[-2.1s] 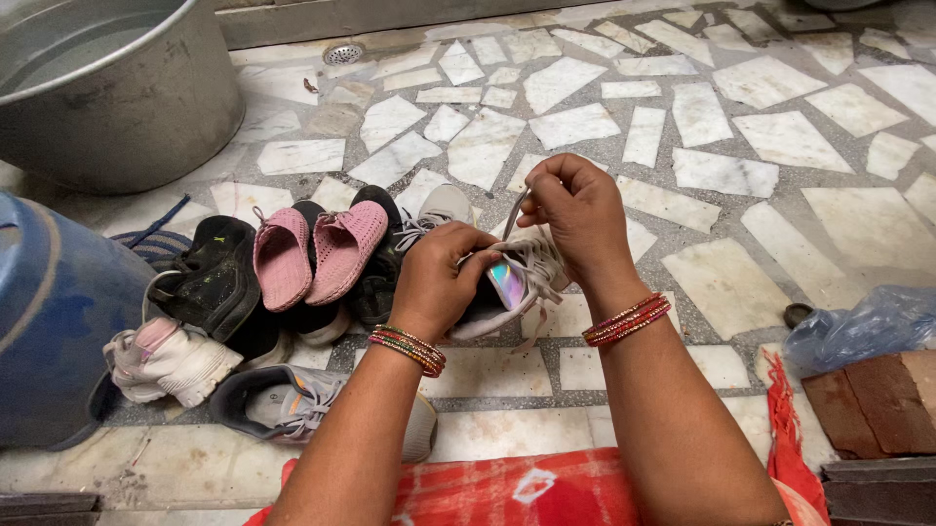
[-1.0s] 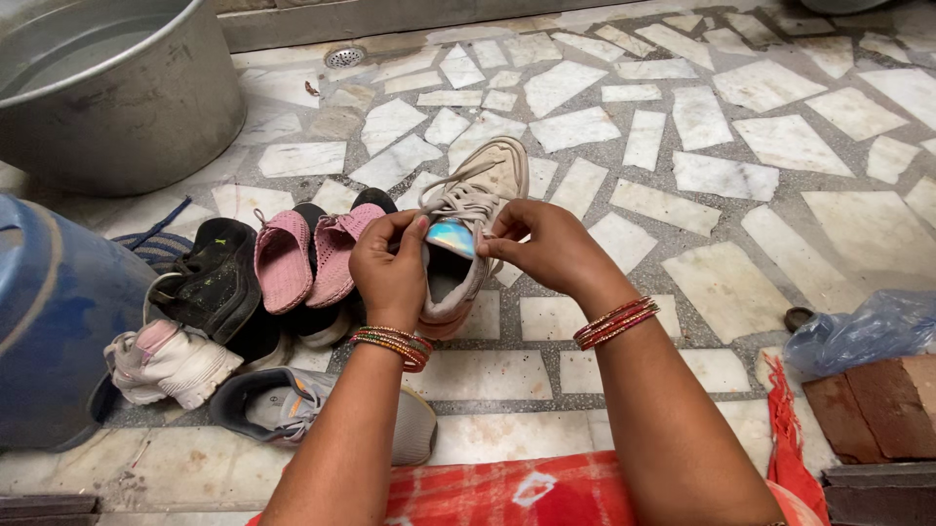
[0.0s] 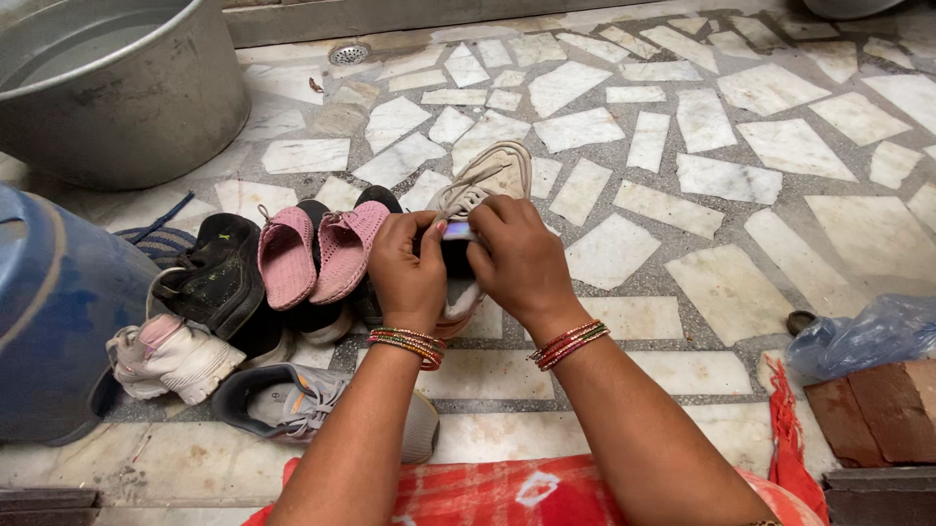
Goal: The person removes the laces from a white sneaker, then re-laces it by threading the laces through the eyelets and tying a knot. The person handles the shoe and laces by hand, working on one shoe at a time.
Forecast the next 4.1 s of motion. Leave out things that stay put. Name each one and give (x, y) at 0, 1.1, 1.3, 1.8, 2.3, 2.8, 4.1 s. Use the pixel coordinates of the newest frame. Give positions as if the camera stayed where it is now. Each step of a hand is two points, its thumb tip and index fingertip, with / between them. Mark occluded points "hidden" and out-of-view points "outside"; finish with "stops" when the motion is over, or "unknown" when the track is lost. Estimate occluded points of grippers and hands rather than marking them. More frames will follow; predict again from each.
white sneaker with iridescent tongue: (475, 212) (504, 204) (516, 186) (515, 229) (492, 176) (462, 212) (522, 202)
left hand: (438, 222)/(437, 220) (470, 241)/(464, 231) (472, 246)/(462, 229) (477, 258)/(474, 284) (447, 226)/(475, 233) (464, 238)/(478, 235) (455, 241)/(494, 252)
right hand: (475, 242)/(477, 226) (530, 251)/(523, 240) (536, 251)/(547, 224) (540, 274)/(546, 260) (503, 248)/(528, 206) (516, 230)/(529, 202) (523, 271)/(542, 246)

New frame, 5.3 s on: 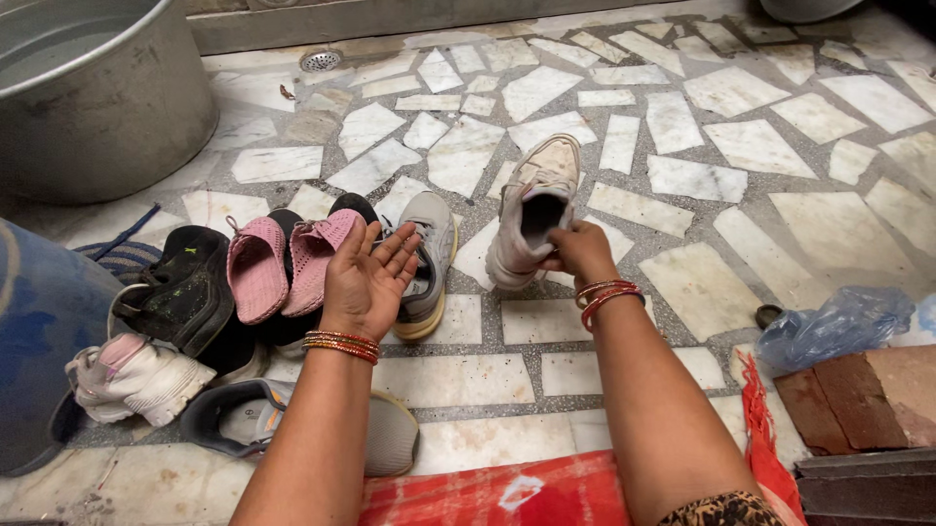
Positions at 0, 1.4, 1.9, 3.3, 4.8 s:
white sneaker with iridescent tongue: (535, 212) (620, 259) stops
white sneaker with pink heel: (139, 380) (139, 380) (139, 380) (139, 380) (143, 202)
left hand: (357, 222)/(383, 222) (282, 181)/(319, 173) (195, 161)/(253, 156) (211, 246)/(143, 232) (119, 188)/(151, 173)
right hand: (552, 234)/(548, 235) (538, 230)/(549, 202) (422, 347)/(394, 298) (431, 343)/(411, 287) (418, 328)/(413, 286)

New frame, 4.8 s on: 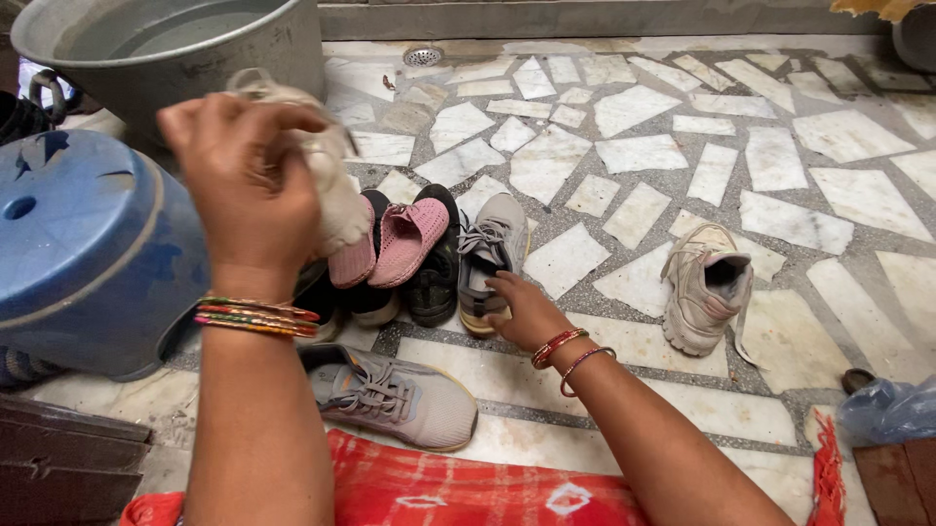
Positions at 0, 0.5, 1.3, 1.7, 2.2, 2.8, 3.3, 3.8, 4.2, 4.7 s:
white sneaker with iridescent tongue: (705, 289) (705, 289) (705, 289) (705, 289) (705, 289) (705, 289) (705, 289) (710, 283) (715, 265) (747, 268)
white sneaker with pink heel: (310, 161) (558, 226) (573, 208) (558, 209) (562, 215) (576, 213) (540, 208) (535, 202) (530, 209) (548, 214)
left hand: (284, 147)/(312, 138) (553, 269)/(576, 252) (519, 260)/(532, 252) (505, 245)/(513, 243) (517, 257)/(520, 251) (532, 285)/(504, 266) (521, 274)/(519, 256) (520, 267)/(515, 256) (520, 269)/(516, 255) (525, 274)/(529, 262)
right hand: (487, 319)/(488, 279) (602, 209)/(554, 217) (578, 248)/(572, 244) (569, 254)/(572, 226) (583, 228)/(595, 209) (603, 227)/(608, 215) (662, 223)/(634, 240) (687, 316)/(716, 292) (722, 290)/(731, 275) (619, 210)/(615, 201)

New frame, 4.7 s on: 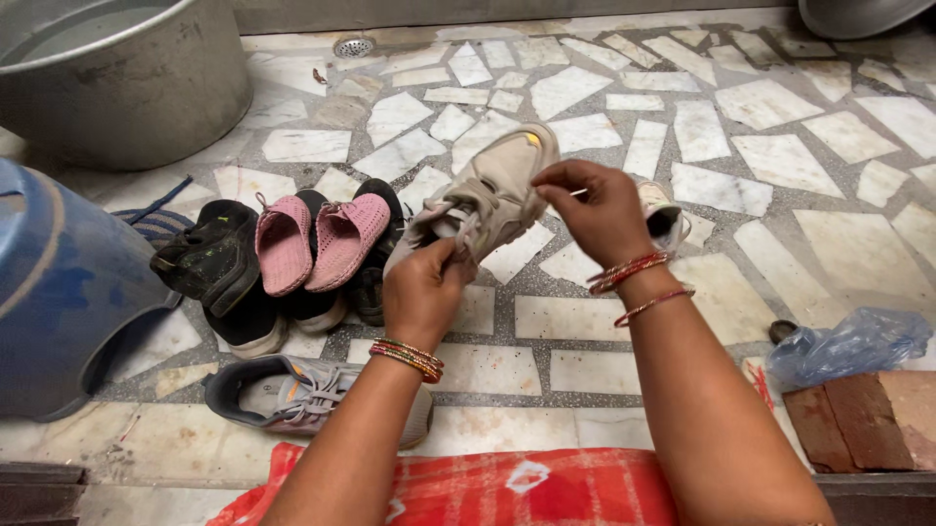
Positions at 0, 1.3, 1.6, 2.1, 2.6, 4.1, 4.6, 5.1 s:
white sneaker with pink heel: (480, 202) (494, 255) (510, 280) (507, 278) (505, 280) (505, 277) (511, 281) (502, 282)
left hand: (461, 263)/(463, 251) (473, 273)/(475, 263) (476, 278)/(487, 275) (471, 275)/(488, 263) (471, 273)/(484, 264) (472, 279)/(485, 267) (484, 288)/(494, 272) (479, 282)/(484, 271)
right hand: (545, 191)/(541, 183) (496, 252)/(493, 236) (517, 260)/(509, 260) (514, 246)/(516, 243) (516, 257)/(482, 240) (511, 239)/(510, 237) (539, 223)/(534, 215) (510, 266)/(496, 259)

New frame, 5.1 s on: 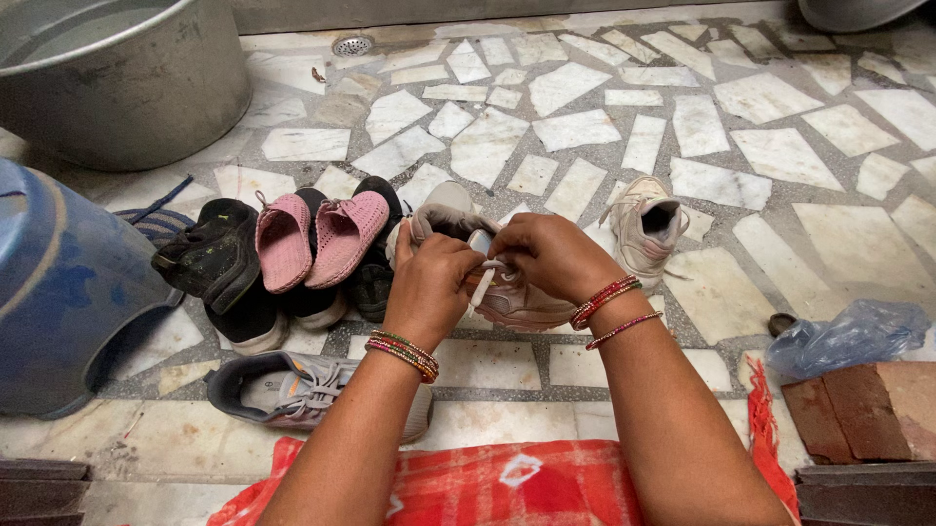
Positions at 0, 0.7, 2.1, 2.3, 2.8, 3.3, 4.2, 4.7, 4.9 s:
white sneaker with pink heel: (500, 275) (516, 275) (522, 248) (509, 237) (482, 242) (487, 237) (462, 238) (474, 242) (451, 228)
left hand: (478, 275)/(482, 264) (474, 272)/(486, 269) (477, 265)/(466, 243) (473, 263)/(471, 232) (448, 241)/(446, 239) (451, 238)/(445, 241) (423, 236)/(418, 238) (443, 238)/(439, 238) (409, 230)/(404, 232)
right hand: (508, 259)/(494, 252) (587, 179)/(592, 180) (518, 219)/(519, 215) (508, 222)/(508, 218) (475, 237)/(482, 224) (466, 244)/(472, 239) (482, 262)/(469, 262) (461, 252)/(469, 249) (458, 281)/(469, 278)

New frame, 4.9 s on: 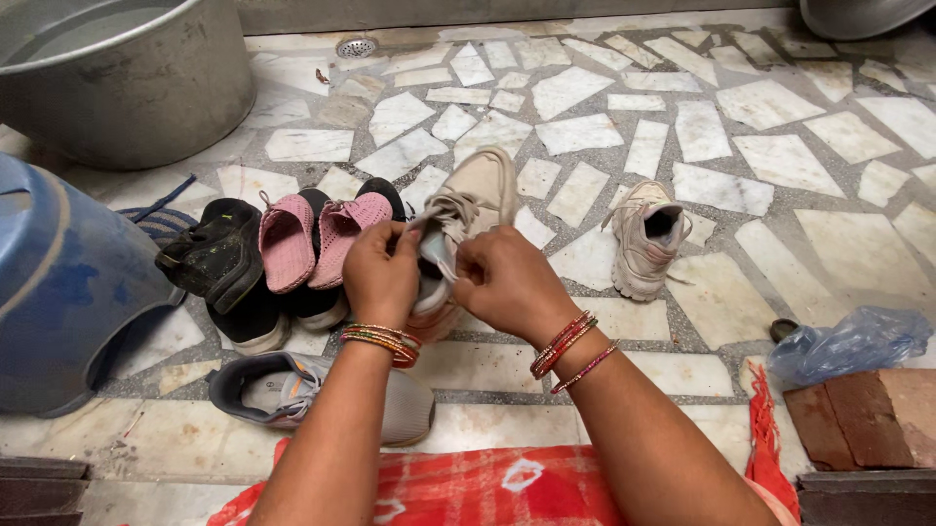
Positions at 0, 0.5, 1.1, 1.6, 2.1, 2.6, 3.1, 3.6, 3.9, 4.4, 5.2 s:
white sneaker with pink heel: (456, 231) (482, 230) (482, 224) (473, 221) (484, 220) (483, 220) (487, 218) (486, 226) (490, 222) (500, 245) (496, 269)
left hand: (414, 232)/(409, 233) (439, 230)/(438, 226) (434, 229)/(434, 222) (424, 227)/(422, 224) (432, 229)/(431, 224) (435, 231)/(434, 225) (445, 232)/(445, 225) (439, 230)/(439, 225) (438, 231)/(439, 223) (463, 243)/(466, 233) (454, 245)/(457, 235)
right hand: (464, 284)/(474, 280) (493, 220)/(500, 197) (496, 230)/(513, 227) (475, 253)/(473, 259) (503, 239)/(490, 230) (489, 244)/(498, 242) (477, 243)/(484, 231) (506, 248)/(508, 263) (518, 219)/(523, 209) (507, 230)/(508, 238) (541, 205)/(538, 221)

